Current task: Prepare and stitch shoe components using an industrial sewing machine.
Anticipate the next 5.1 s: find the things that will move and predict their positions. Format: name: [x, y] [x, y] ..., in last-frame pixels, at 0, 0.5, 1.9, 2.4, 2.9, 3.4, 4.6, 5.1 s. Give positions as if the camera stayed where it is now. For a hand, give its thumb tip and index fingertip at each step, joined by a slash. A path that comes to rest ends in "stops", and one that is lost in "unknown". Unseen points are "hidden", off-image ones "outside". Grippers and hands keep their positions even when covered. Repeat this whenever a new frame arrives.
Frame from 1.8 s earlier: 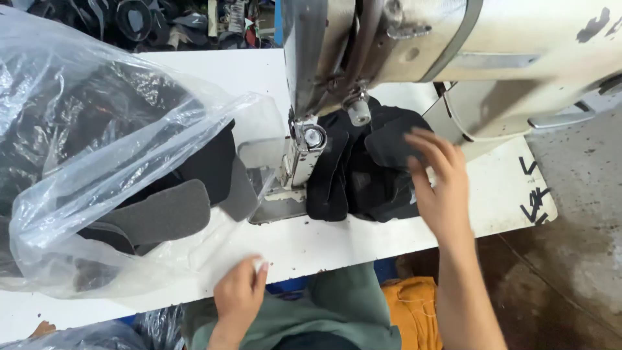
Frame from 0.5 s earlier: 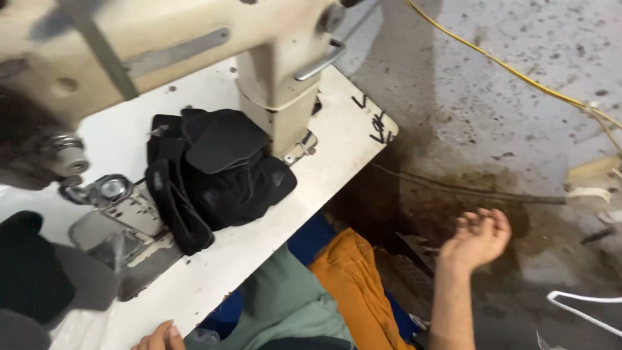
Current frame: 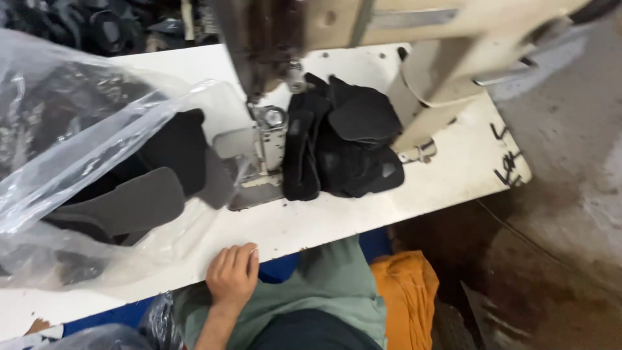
pile of black shoe tongue pieces: [345, 144] [345, 144] [339, 123] [345, 109] [335, 108] [334, 113] [300, 147] [300, 147]
small metal bobbin cover plate: hidden hidden [372, 178] hidden hidden hidden [264, 119] [266, 119]
left hand: [252, 249]/[250, 244] [251, 249]/[249, 246] [331, 170]/[356, 127] [332, 146]/[365, 111] [326, 152]/[359, 118] [323, 156]/[358, 122] [273, 247]/[255, 224] [276, 249]/[258, 225]

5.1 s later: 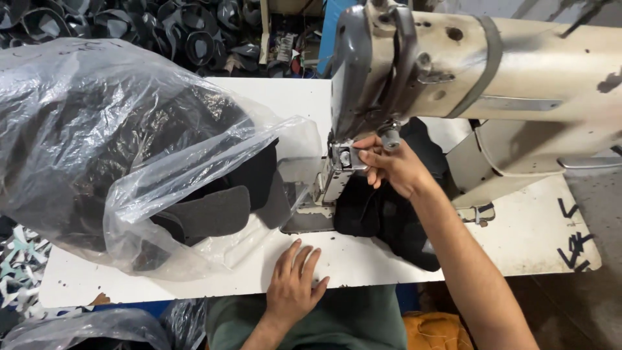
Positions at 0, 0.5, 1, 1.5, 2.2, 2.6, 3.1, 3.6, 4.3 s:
grey foam tongue lining: [206, 214] [206, 214] [206, 214] [197, 215] [291, 217] [287, 233] [305, 225] [301, 230] [300, 236]
black shoe tongue with logo: [358, 207] [358, 207] [358, 207] [358, 207] [357, 235] [318, 223] [323, 221] hidden hidden
left hand: [327, 277]/[317, 250] [332, 277]/[320, 250] [320, 277]/[310, 252] [248, 216]/[249, 203] [288, 235]/[266, 218] [288, 263]/[285, 248] [305, 247]/[306, 234] [299, 254]/[295, 233] [300, 266]/[301, 245]
right hand: [365, 150]/[360, 146] [365, 156]/[358, 147] [377, 137]/[378, 139] [381, 164]/[382, 157] [378, 260]/[388, 244] [331, 246]/[324, 236] [333, 242]/[323, 235] [325, 250]/[322, 238] [330, 255]/[323, 244]

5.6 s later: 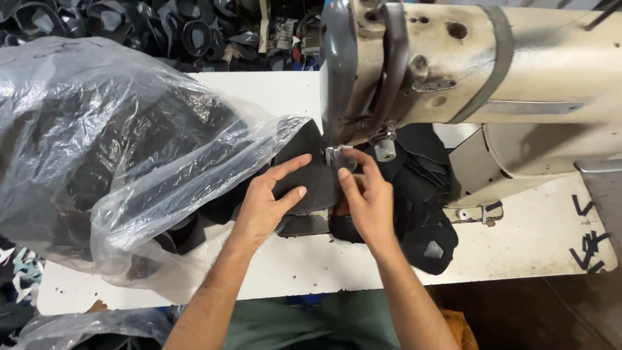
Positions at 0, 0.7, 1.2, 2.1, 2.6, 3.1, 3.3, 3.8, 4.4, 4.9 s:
grey foam tongue lining: [305, 170] [303, 164] [303, 154] [302, 149] [291, 174] [291, 178] [291, 173] [297, 157] [290, 200] [300, 192]
left hand: [303, 193]/[307, 159] [301, 187]/[307, 153] [301, 177]/[307, 143] [301, 171]/[307, 135] [304, 189]/[290, 160] [316, 199]/[306, 176] [311, 189]/[303, 169] [307, 170]/[299, 152] [352, 256]/[309, 206] [370, 243]/[318, 194]
right hand: [341, 172]/[347, 151] [360, 143]/[351, 138] [518, 169]/[561, 163] [532, 164]/[601, 147] [531, 165]/[600, 153] [540, 170]/[600, 154] [544, 168]/[600, 152] [540, 180]/[595, 152] [543, 176]/[598, 152] [545, 172]/[605, 152]

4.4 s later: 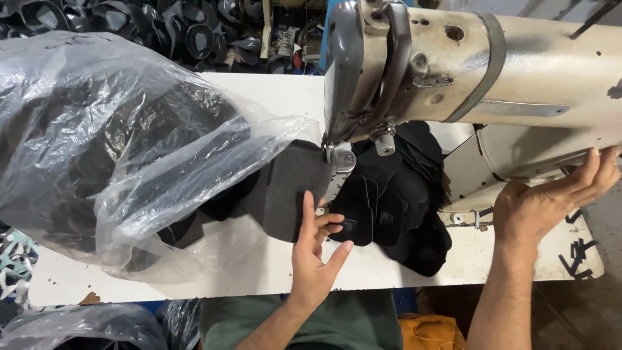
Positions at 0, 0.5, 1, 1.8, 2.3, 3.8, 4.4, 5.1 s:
clear plastic bag of fabric pieces: [112, 146] [112, 146] [112, 146] [74, 144] [85, 141] [143, 165] stops
grey foam tongue lining: [294, 190] [304, 183] [293, 173] [306, 139] stops
left hand: [352, 247]/[312, 196] [370, 235]/[321, 186] [324, 206]/[306, 172] [244, 119]/[238, 92] [258, 149]/[248, 118] [496, 277]/[519, 227] [307, 257]/[302, 236] [295, 238]/[289, 220]
right hand: [538, 178]/[590, 155] [540, 174]/[596, 154] [520, 182]/[574, 161] [254, 199]/[262, 170] [245, 216]/[244, 182] outside [404, 174]/[436, 147] [392, 153]/[413, 151]

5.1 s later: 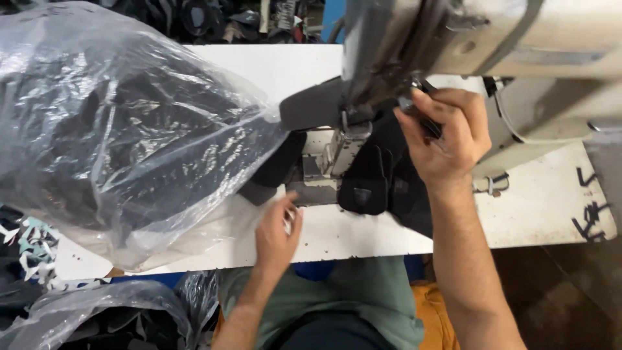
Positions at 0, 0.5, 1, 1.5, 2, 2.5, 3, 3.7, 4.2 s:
grey foam tongue lining: [264, 183] [251, 181] [267, 201] [301, 222] [317, 213] [319, 217] [313, 181] [316, 128] [313, 120]
black shoe tongue with logo: [364, 183] [364, 183] [367, 191] [328, 209] hidden hidden hidden hidden hidden
left hand: [302, 210]/[294, 193] [288, 159]/[253, 135] [250, 216]/[247, 203] [291, 245]/[281, 230] [312, 228]/[312, 216] [279, 237]/[283, 221] [321, 213]/[320, 185] [314, 152]/[315, 123] [309, 148]/[318, 120]
right hand: [400, 109]/[423, 104] [364, 209]/[382, 176] [374, 210]/[387, 204] [336, 232]/[334, 211] [343, 223]/[334, 214] [343, 226]/[337, 217] [343, 195]/[337, 177] [412, 138]/[422, 107] [532, 126]/[599, 108]

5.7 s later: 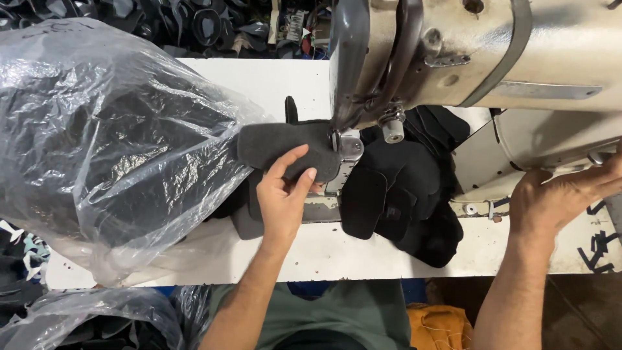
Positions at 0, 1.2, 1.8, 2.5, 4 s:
grey foam tongue lining: [289, 149] [303, 173] [301, 126] stops
grey foam tongue lining: [256, 194] [256, 194] [256, 194] [276, 207] [315, 222]
black shoe tongue with logo: [363, 202] [363, 202] [363, 202] [351, 241] hidden
left hand: [314, 169]/[307, 148] [371, 229]/[324, 176] [302, 152]/[286, 119] [274, 182]/[268, 162] [303, 251]/[300, 234]
right hand: [553, 174]/[608, 148] [550, 175]/[604, 153] [466, 203]/[475, 191] [374, 246]/[373, 235] [338, 240]/[335, 235]

